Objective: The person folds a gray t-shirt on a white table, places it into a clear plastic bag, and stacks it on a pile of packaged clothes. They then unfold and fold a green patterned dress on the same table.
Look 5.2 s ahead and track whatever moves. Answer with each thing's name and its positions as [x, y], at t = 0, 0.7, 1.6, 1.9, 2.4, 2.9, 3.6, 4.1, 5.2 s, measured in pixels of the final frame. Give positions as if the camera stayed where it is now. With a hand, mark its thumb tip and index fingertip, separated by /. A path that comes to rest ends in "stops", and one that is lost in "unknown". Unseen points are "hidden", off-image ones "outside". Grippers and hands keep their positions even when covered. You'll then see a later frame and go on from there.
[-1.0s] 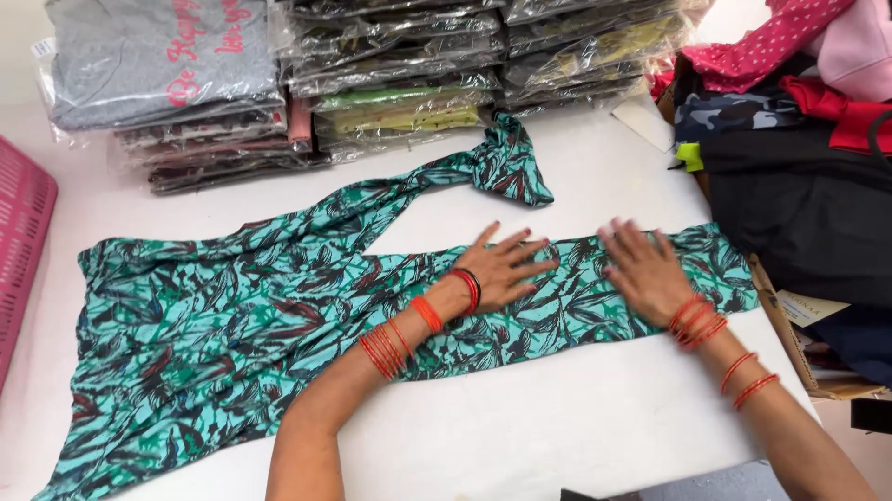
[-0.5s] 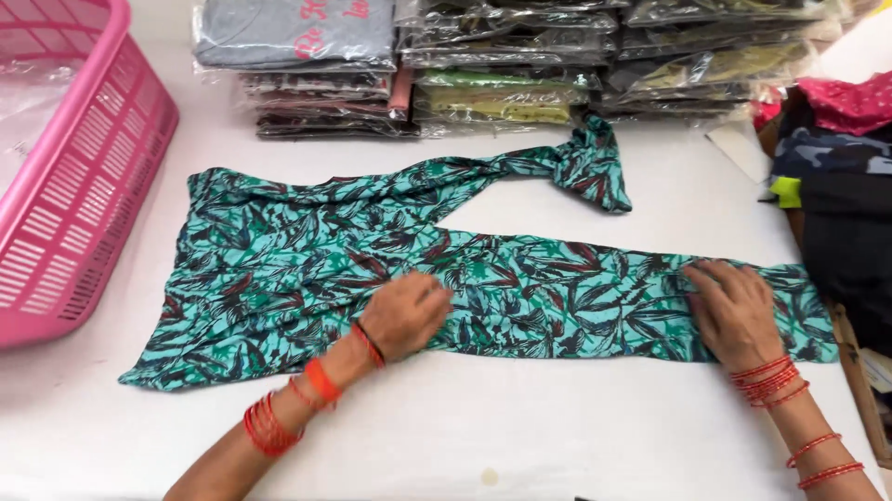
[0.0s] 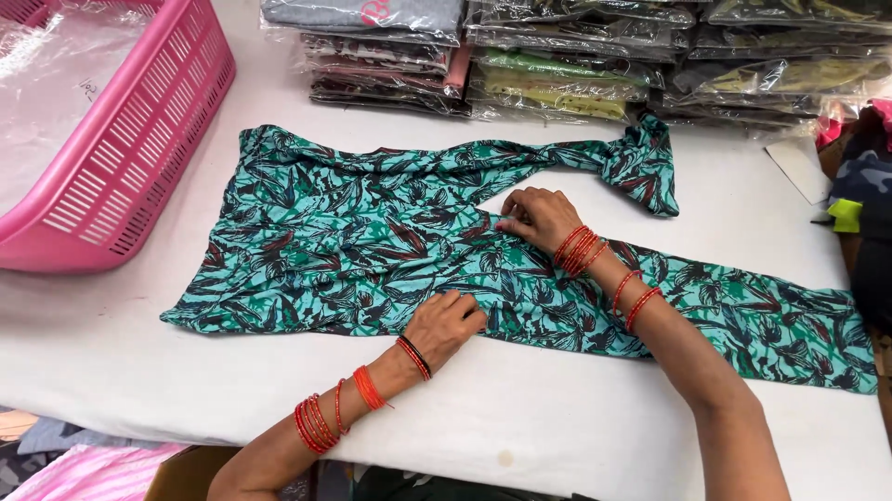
green leaf-patterned garment: [460, 252] [462, 252] [463, 253] [447, 247] [438, 257] [427, 245] [424, 249] [418, 250] [415, 241]
left hand: [479, 329]/[477, 319] [468, 362]/[470, 358] [532, 372]/[534, 366] [439, 350]/[444, 330] [318, 332]/[331, 314] [315, 352]/[322, 344] [305, 353]/[309, 350] [222, 295]/[175, 283] [200, 296]/[164, 272]
right hand: [501, 221]/[509, 212] [496, 197]/[508, 190] [540, 212]/[557, 205] [532, 235]/[536, 211] [378, 176]/[379, 135] [399, 125]/[391, 111] [377, 189]/[380, 180] [262, 216]/[239, 190] [341, 357]/[329, 326]

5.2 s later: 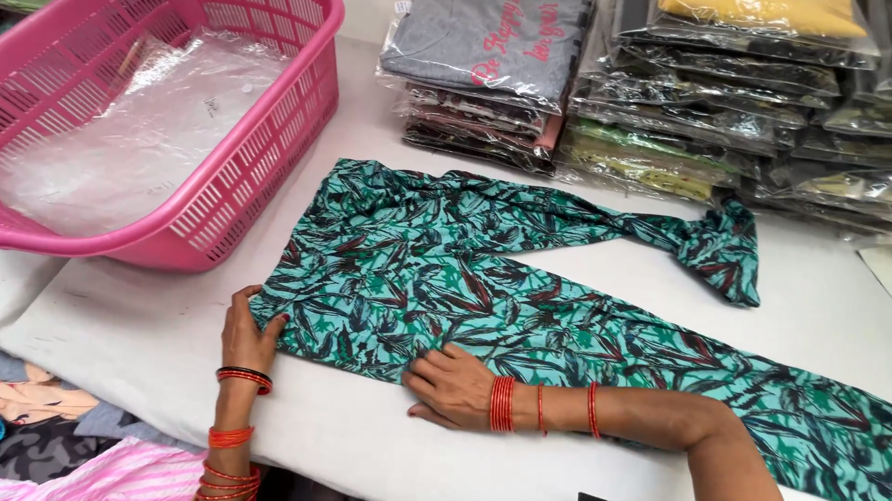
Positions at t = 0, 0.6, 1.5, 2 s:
green leaf-patterned garment: [496, 296] [519, 310] stops
left hand: [285, 317]/[258, 289] [305, 311]/[278, 272] [692, 338]/[693, 328] [694, 330]/[692, 321]
right hand: [413, 405]/[405, 371] [437, 427]/[419, 401] [767, 499]/[777, 484] [776, 469]/[783, 463]

